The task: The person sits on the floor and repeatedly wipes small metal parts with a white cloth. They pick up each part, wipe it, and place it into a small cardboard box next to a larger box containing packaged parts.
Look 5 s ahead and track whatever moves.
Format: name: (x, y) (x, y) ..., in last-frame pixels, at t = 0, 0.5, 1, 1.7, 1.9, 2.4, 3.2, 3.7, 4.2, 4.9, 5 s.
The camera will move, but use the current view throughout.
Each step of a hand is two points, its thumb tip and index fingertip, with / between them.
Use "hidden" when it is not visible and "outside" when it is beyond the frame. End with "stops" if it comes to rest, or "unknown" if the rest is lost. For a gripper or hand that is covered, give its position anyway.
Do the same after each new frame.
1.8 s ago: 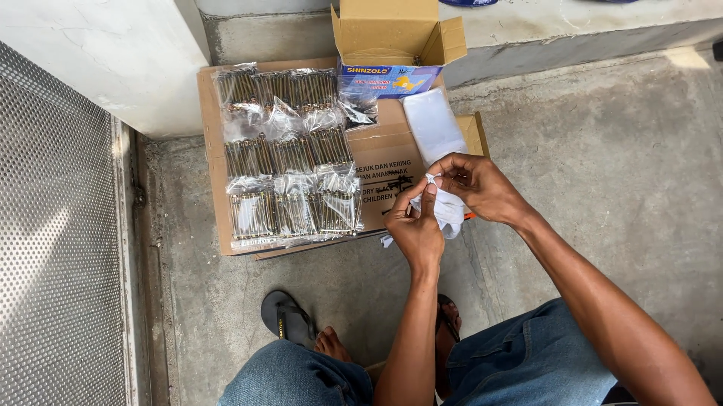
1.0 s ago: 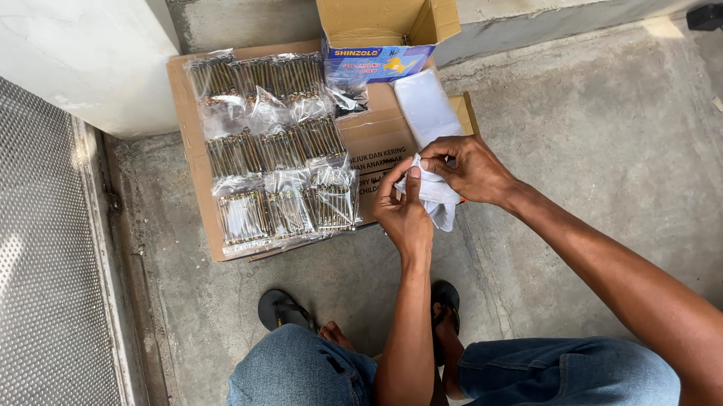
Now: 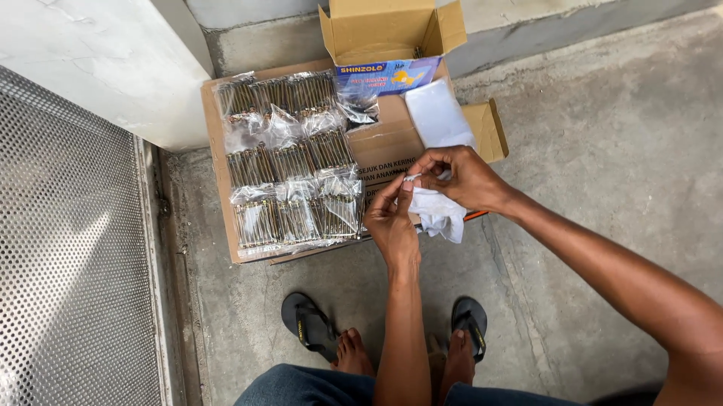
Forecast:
white cloth: (437, 211) (453, 204) (467, 218) (464, 215) (465, 212) (474, 231) (440, 252) (434, 251) (413, 263) (421, 254) (424, 249)
small black screw: (412, 176) (424, 168) (431, 170) (443, 174) (436, 174) (408, 184) hidden hidden hidden hidden hidden
left hand: (413, 181)/(404, 174) (401, 166)/(415, 167) (439, 187)/(440, 180) (435, 178)/(440, 175) (428, 173)/(431, 172) (400, 188)/(404, 185) (436, 241)/(432, 241) (427, 251)/(423, 272) (395, 249)/(398, 257) (415, 233)/(416, 237) (412, 227)/(415, 231)
right hand: (412, 187)/(410, 176) (433, 173)/(432, 167) (451, 172)/(448, 179) (446, 178)/(441, 182) (446, 182)/(439, 179) (452, 209)/(448, 213) (453, 238)/(442, 238) (476, 189)/(479, 189) (470, 189)/(470, 192) (477, 182)/(471, 176) (482, 163)/(478, 161)

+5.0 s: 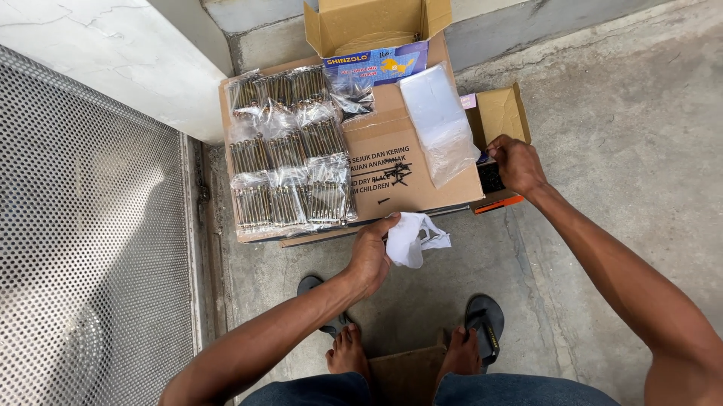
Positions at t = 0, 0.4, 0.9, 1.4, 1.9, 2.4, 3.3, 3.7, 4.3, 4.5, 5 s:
white cloth: (410, 238) (416, 224) (410, 228) (422, 216) (420, 223) (418, 224) (416, 223) stops
small black screw: (488, 151) (421, 200) (414, 194) (410, 188) (409, 188) (409, 188) (405, 185) (410, 190) (401, 193) (400, 192) (406, 198)
left hand: (398, 216)/(404, 220) (405, 199)/(411, 195) (405, 191)/(406, 190) (401, 193)/(403, 184) (406, 198)/(409, 192) (404, 195)/(408, 191) (400, 191)/(409, 193) (405, 195)/(409, 197) (394, 194)/(400, 198) (395, 195)/(400, 198) (397, 201)/(400, 206)
right hand: (493, 153)/(490, 151) (425, 198)/(423, 194) (415, 211)/(410, 200) (430, 187)/(416, 181) (413, 194)/(412, 192) (414, 190)/(410, 186) (415, 199)/(412, 189) (414, 195)/(414, 188) (408, 215)/(408, 192) (420, 191)/(415, 188) (422, 187)/(413, 192)

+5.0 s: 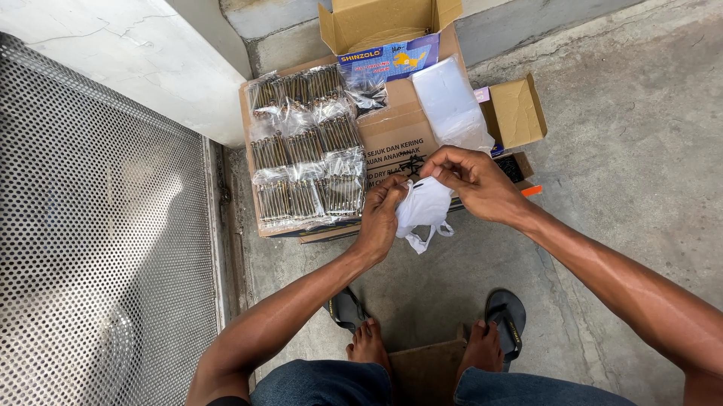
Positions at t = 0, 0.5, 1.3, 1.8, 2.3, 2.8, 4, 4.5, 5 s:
white cloth: (423, 209) (420, 224) (410, 228) (414, 226) (418, 225) (418, 226) (419, 224) (412, 219) (411, 210)
small black screw: (417, 185) (418, 201) (404, 207) (414, 159) hidden hidden hidden hidden hidden
small black screw: hidden hidden hidden hidden hidden hidden hidden (504, 123) (415, 183)
left hand: (408, 188)/(412, 193) (413, 198)/(416, 203) (397, 200)/(405, 212) (399, 204)/(404, 205) (409, 199)/(405, 184) (404, 204)/(400, 198) (409, 200)/(408, 191) (402, 191)/(405, 192) (409, 182)/(411, 181)
right hand: (432, 171)/(423, 176) (422, 209)/(421, 200) (407, 210)/(407, 206) (421, 159)/(424, 159) (507, 106)/(506, 107) (505, 171)/(507, 171) (489, 175)/(498, 166) (513, 125)/(504, 121) (419, 181)/(416, 178)

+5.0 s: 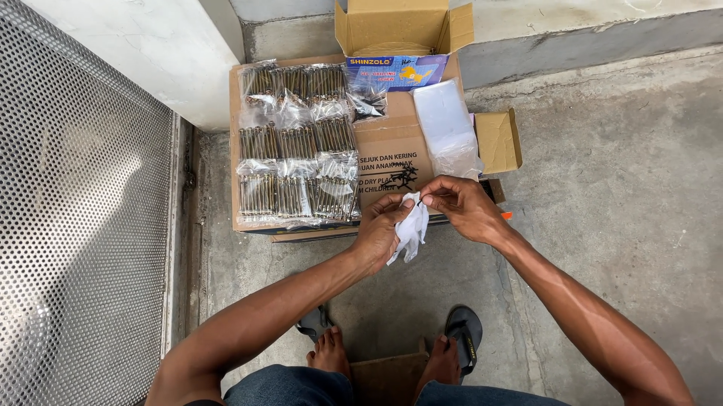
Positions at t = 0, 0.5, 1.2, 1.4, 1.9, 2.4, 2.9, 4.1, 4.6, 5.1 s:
white cloth: (410, 228) (412, 227) (413, 230) (415, 229) (415, 235) stops
left hand: (412, 200)/(413, 199) (414, 193)/(412, 193) (415, 197)/(414, 197) (414, 194)/(416, 195) (418, 195)/(414, 193) (417, 195)/(417, 206) (415, 199)/(416, 204) (416, 191)/(420, 209) (406, 186)/(411, 210) (406, 188)/(413, 209)
right hand: (425, 200)/(421, 197) (420, 197)/(416, 184) (422, 200)/(420, 199) (431, 190)/(427, 198) (422, 204)/(420, 197) (425, 201)/(427, 211) (423, 206)/(425, 201) (426, 204)/(424, 202) (419, 208)/(413, 201) (425, 198)/(420, 194)

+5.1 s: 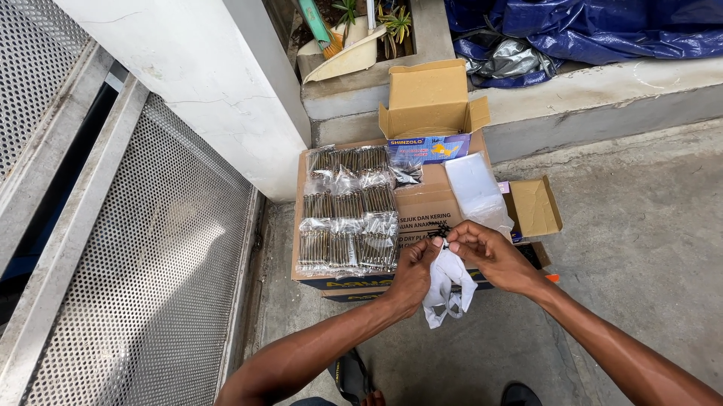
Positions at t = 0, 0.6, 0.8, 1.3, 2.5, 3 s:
white cloth: (447, 283) (443, 286) (442, 285) (454, 308) (440, 303) (442, 303)
left hand: (438, 239)/(444, 257) (439, 244)/(440, 264) (438, 245)/(438, 265) (454, 279)/(454, 289) (439, 280)/(442, 283) (441, 278)/(444, 281)
right hand: (454, 246)/(449, 243) (449, 258)/(448, 251) (449, 252)/(446, 251) (448, 233)/(449, 234) (516, 274)/(520, 257) (506, 276)/(512, 254)

